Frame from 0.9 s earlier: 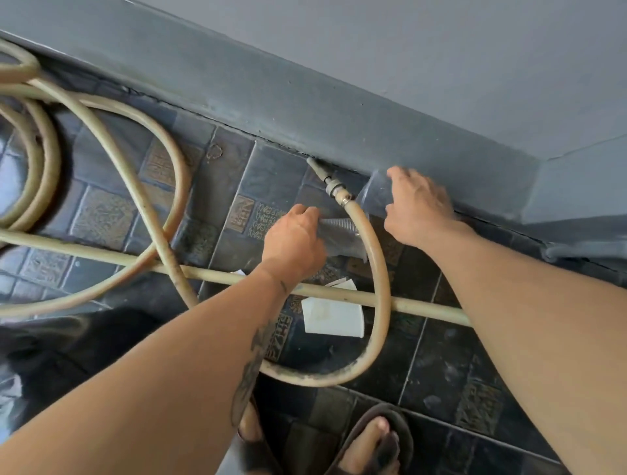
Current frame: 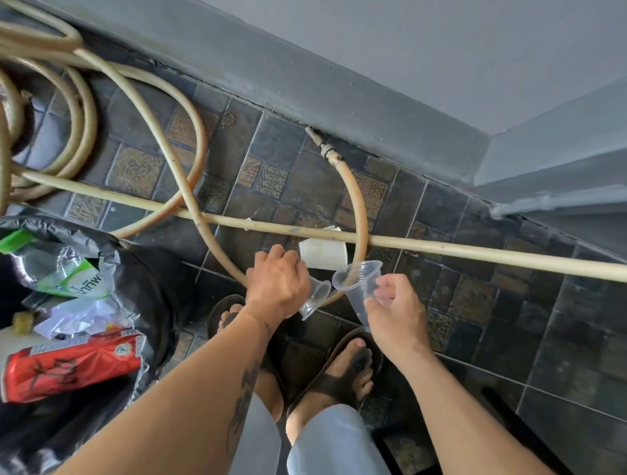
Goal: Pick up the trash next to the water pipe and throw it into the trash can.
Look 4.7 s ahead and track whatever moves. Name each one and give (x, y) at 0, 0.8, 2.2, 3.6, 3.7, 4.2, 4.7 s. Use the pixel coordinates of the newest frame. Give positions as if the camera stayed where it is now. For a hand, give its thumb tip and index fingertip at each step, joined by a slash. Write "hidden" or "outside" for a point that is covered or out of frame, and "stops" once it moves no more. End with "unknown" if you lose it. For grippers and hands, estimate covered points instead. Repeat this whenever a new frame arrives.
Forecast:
clear ribbed plastic cup: (312, 296) (284, 315) outside outside outside outside hidden
clear plastic cup: (361, 289) (361, 282) outside (11, 342) (11, 342) outside hidden
white paper cup: (323, 252) (318, 256) outside outside outside outside hidden
trash can with black liner: (83, 338) (83, 338) (83, 338) (83, 338) (185, 284) (192, 274) (94, 261)
left hand: (298, 263)/(295, 273) (298, 274)/(289, 252) outside outside outside outside unknown
right hand: (370, 297)/(375, 280) (369, 291)/(376, 274) outside (42, 367)/(65, 296) (53, 345)/(74, 276) (68, 313)/(73, 233) unknown

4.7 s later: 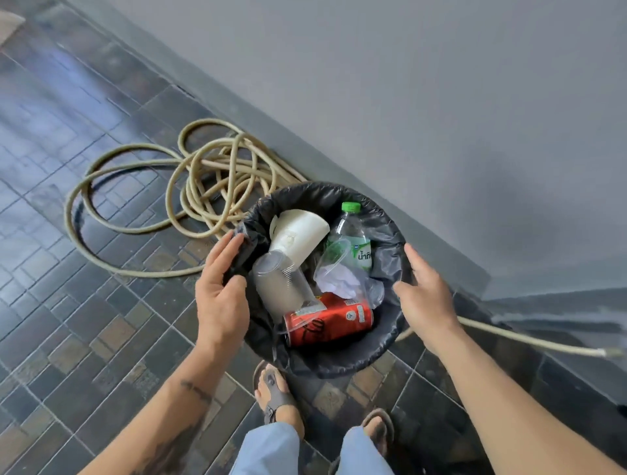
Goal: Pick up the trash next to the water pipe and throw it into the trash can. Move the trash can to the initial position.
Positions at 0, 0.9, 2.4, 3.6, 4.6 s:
trash can with black liner: (323, 279) outside hidden hidden hidden

